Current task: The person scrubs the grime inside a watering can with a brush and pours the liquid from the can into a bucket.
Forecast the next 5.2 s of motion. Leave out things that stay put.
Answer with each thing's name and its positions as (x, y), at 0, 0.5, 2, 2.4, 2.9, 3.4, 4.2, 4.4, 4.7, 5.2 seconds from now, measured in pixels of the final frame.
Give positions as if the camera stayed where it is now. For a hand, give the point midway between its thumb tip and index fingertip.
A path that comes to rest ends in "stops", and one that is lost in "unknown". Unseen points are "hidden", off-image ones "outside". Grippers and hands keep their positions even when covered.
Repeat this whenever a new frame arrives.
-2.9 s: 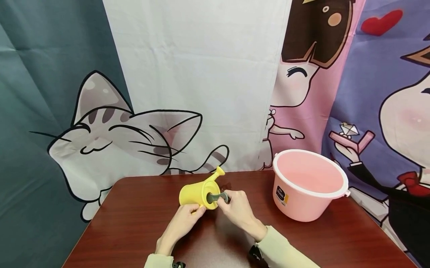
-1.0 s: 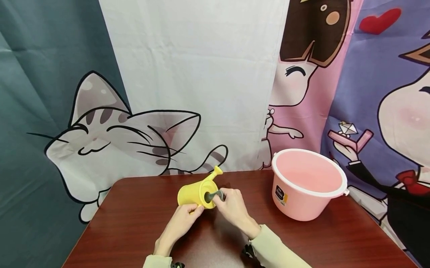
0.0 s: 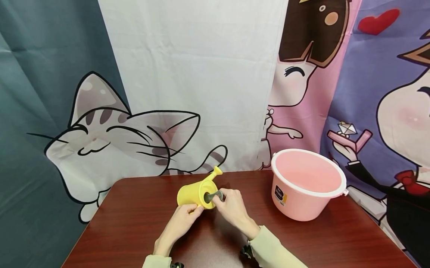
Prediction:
right hand: (217, 202) (217, 202) (219, 202) (217, 203) (218, 204) (214, 201) (220, 196) (221, 196) (222, 196) (225, 194)

